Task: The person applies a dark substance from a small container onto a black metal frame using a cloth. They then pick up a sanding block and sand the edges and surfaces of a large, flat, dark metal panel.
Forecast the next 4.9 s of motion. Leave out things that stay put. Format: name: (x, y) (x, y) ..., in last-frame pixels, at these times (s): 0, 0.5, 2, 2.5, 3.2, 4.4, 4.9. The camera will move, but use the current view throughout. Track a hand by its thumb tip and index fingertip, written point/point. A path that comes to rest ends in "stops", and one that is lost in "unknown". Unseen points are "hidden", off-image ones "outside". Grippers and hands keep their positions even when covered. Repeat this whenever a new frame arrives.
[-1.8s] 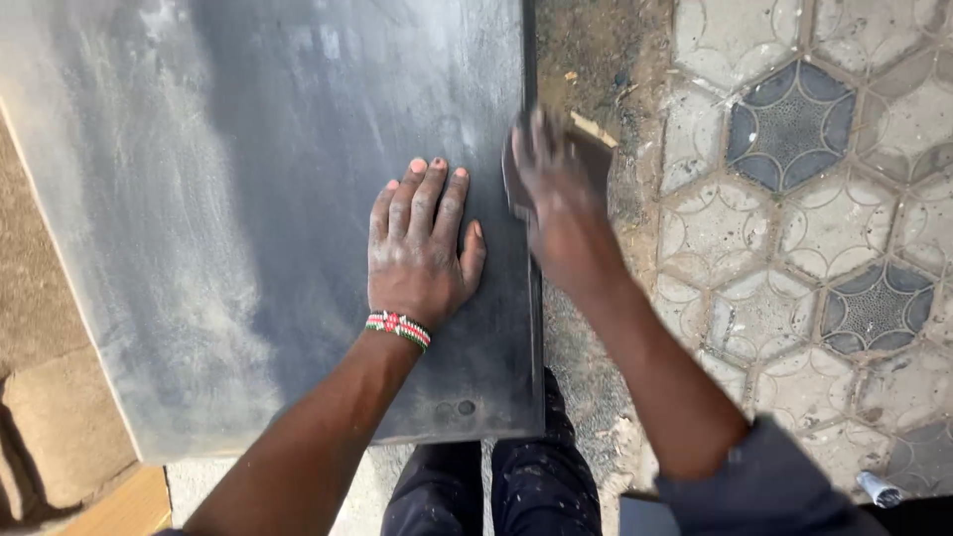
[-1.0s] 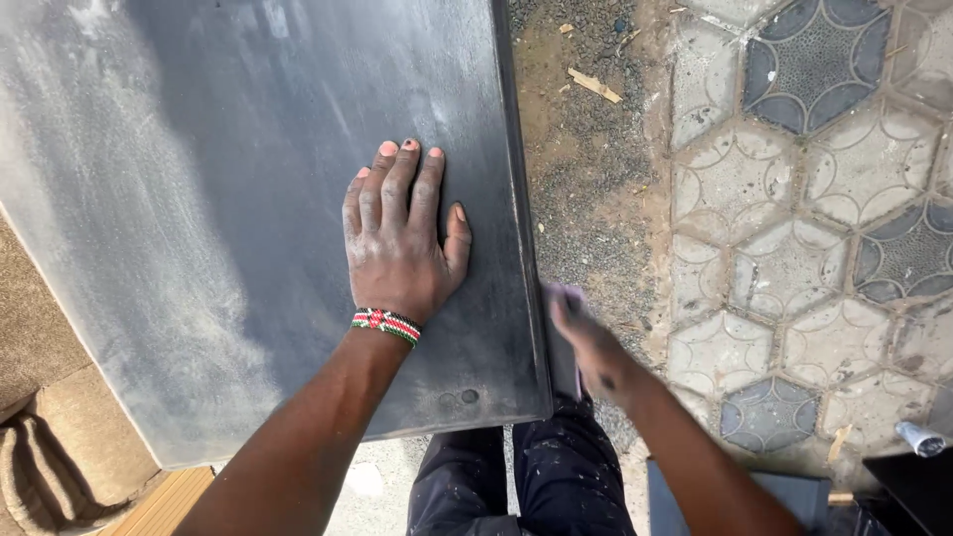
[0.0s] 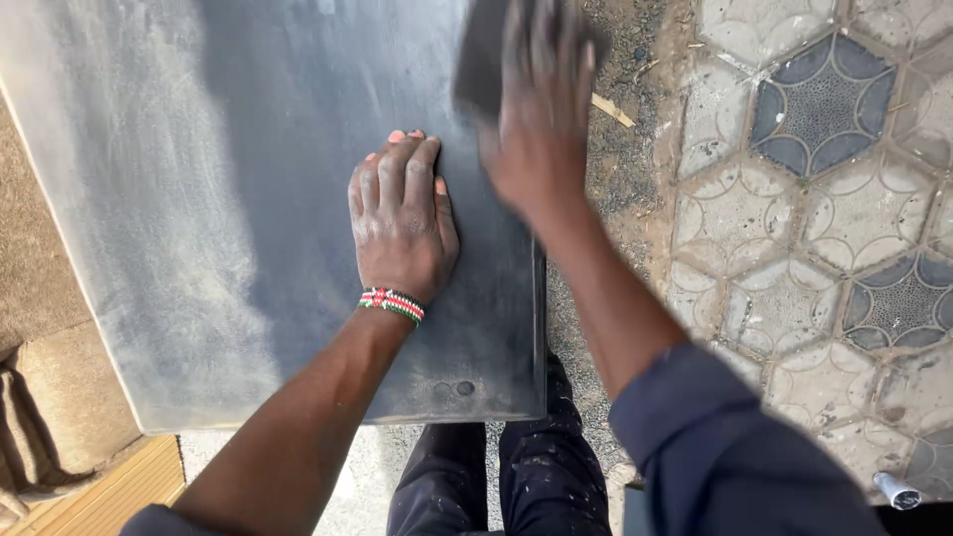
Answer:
dark emery cloth sheet with purple backing: (521, 60) (507, 356) (429, 24) outside (323, 71) (116, 187) (228, 399)
left hand: (433, 180)/(433, 143) (441, 178)/(433, 129) (271, 322)/(244, 290) (279, 326)/(246, 298) (149, 324)/(151, 350) (51, 435)/(144, 337) (39, 433)/(131, 328)
right hand: (456, 98)/(518, 2) (450, 392)/(502, 319) (404, 55)/outside (375, 13)/outside (309, 110)/(276, 21) (90, 219)/(38, 144) (241, 453)/(188, 412)

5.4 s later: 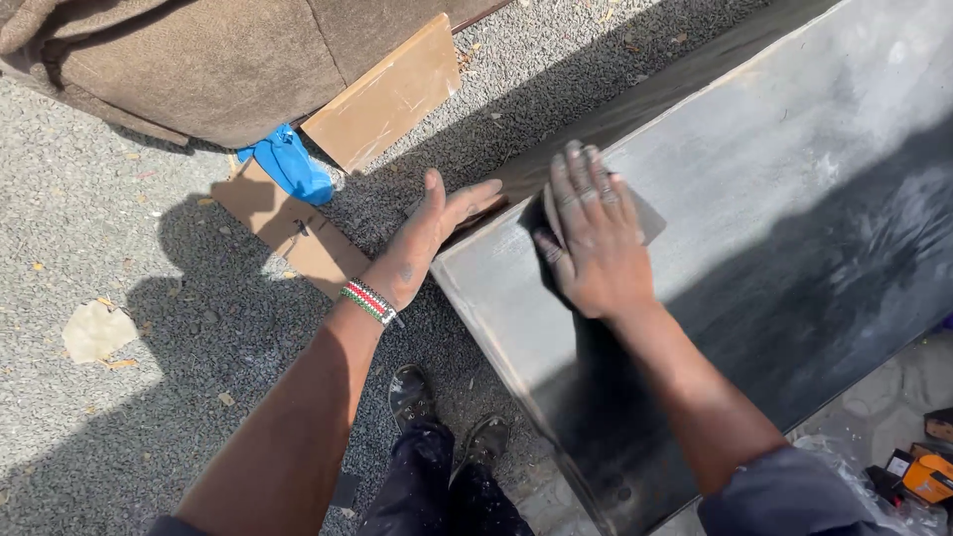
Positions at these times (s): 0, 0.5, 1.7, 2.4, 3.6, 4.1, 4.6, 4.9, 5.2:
dark emery cloth sheet with purple backing: (599, 220) (477, 463) (494, 354) (457, 283) (465, 320) (443, 302) (377, 278) (434, 273) (452, 321)
left hand: (425, 172)/(501, 183) (316, 281)/(377, 241) (499, 333)/(457, 324) (463, 289)/(408, 244) (486, 327)/(474, 294) (465, 307)/(459, 275) (343, 277)/(340, 274) (446, 256)/(429, 230) (454, 293)/(445, 320)
right hand: (531, 233)/(557, 163) (470, 470)/(471, 442) (510, 250)/(505, 197) (514, 242)/(516, 188) (506, 242)/(513, 182) (508, 243)/(516, 183) (501, 253)/(500, 198) (499, 243)/(506, 190) (491, 239)/(512, 191)

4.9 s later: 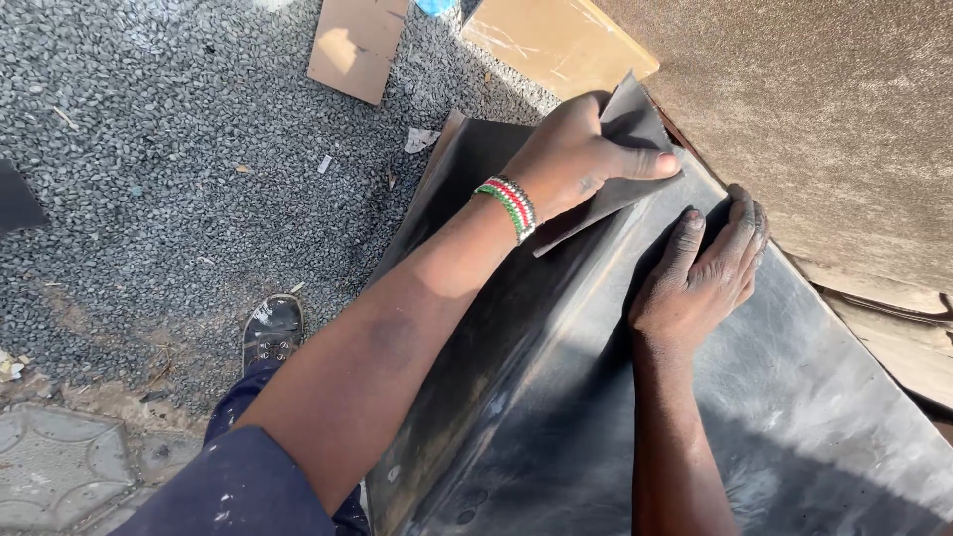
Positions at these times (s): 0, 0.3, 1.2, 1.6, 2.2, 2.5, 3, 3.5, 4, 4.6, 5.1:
dark emery cloth sheet with purple backing: (614, 161) (580, 211) (621, 161) (599, 201) (563, 257) (591, 205) (577, 206) (564, 271) (584, 214) (570, 233) (502, 362)
left hand: (689, 161)/(659, 130) (628, 194)/(577, 202) (654, 180)/(612, 155) (635, 222)/(603, 222) (606, 279)/(582, 250) (635, 215)/(614, 215) (615, 218)/(590, 228) (609, 279)/(598, 276) (625, 232)/(579, 244) (608, 254)/(571, 254) (516, 392)/(535, 340)
right hand: (698, 211)/(737, 189) (701, 200)/(735, 195) (697, 186)/(725, 196) (697, 184)/(721, 196) (700, 184)/(723, 195) (698, 184)/(724, 198) (698, 183)/(723, 197) (696, 185)/(725, 197) (696, 184)/(724, 197) (694, 184)/(721, 197) (699, 191)/(723, 200)

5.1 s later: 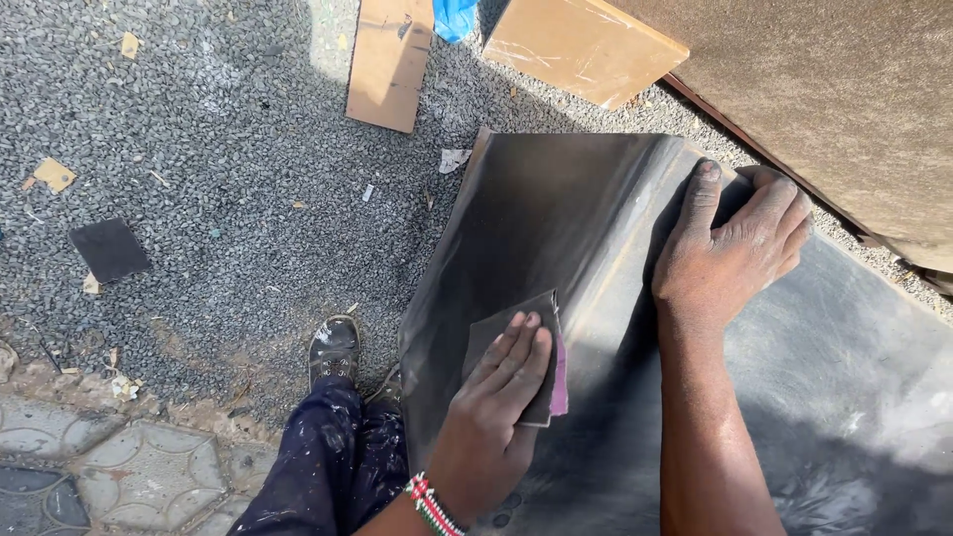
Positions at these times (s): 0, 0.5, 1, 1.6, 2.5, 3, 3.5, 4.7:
dark emery cloth sheet with purple backing: (518, 357) (493, 380) (515, 320) (610, 194) (547, 273) (534, 285) (612, 157) (589, 188)
left hand: (536, 388)/(548, 334) (510, 418)/(508, 347) (533, 362)/(545, 308) (620, 231)/(628, 169) (573, 274)/(565, 277) (559, 293)/(557, 286) (648, 150)/(635, 156) (621, 177)/(617, 164)

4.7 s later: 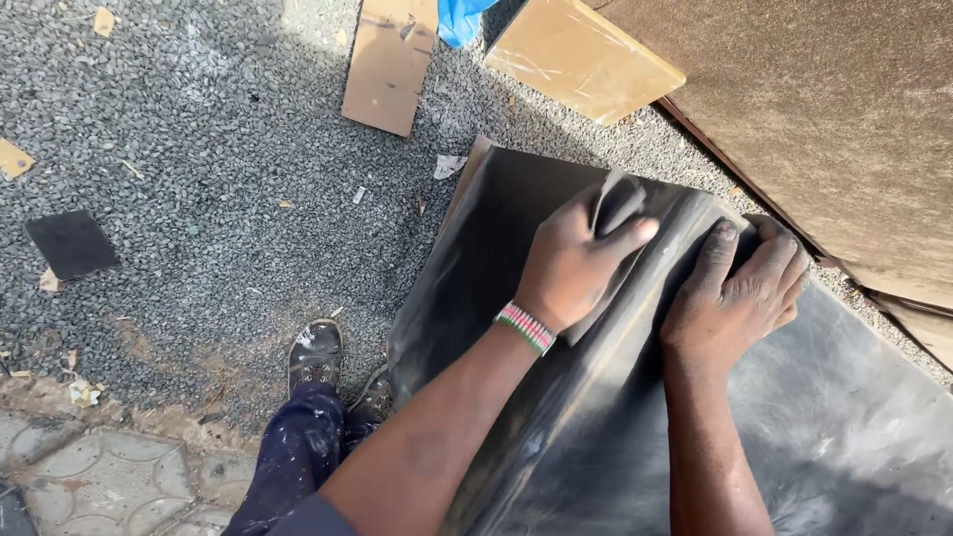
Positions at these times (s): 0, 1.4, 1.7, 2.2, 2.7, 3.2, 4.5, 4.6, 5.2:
dark emery cloth sheet with purple backing: (615, 231) (461, 458) (519, 463) (484, 498) (482, 488) (424, 442) (549, 488) (533, 527) (583, 436)
left hand: (650, 225)/(642, 209) (482, 487)/(482, 413) (545, 500)/(556, 433) (509, 535)/(503, 453) (521, 534)/(498, 476) (334, 490)/(372, 423) (452, 477)/(471, 493) (451, 481)/(463, 493) (448, 497)/(458, 495)
right hand: (731, 230)/(752, 225) (737, 237)/(749, 223) (664, 311)/(742, 271) (645, 323)/(688, 275) (630, 331)/(676, 285) (506, 442)/(502, 347) outside/(545, 528) outside (551, 451)/(535, 408)

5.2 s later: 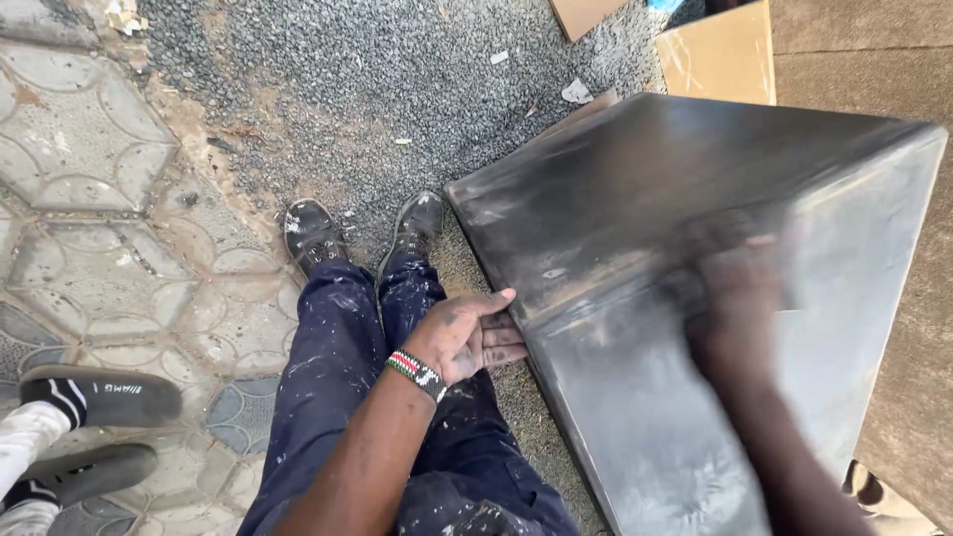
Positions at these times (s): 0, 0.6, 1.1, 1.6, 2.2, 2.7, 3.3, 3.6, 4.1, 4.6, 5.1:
dark emery cloth sheet with purple backing: (730, 265) (646, 287) (569, 304) (566, 262) (741, 175) (611, 194) (718, 161) (484, 236) (506, 225) (554, 200) (561, 214)
left hand: (511, 296)/(515, 303) (478, 281)/(487, 276) (525, 233)/(535, 205) (583, 260)/(592, 250) (763, 170)/(747, 145) (638, 191)/(622, 172) (729, 158)/(712, 144) (495, 240)/(498, 226) (529, 208)/(495, 204) (583, 181)/(551, 176) (478, 182)/(477, 175)
right hand: (678, 274)/(690, 231) (614, 317)/(606, 321) (506, 353)/(510, 317) (748, 167)/(737, 181) (805, 173)/(855, 129) (862, 133)/(831, 136) (897, 135)/(863, 104) (886, 126)/(843, 109) (864, 174)/(829, 142) (770, 160)/(772, 122) (540, 237)/(540, 221)

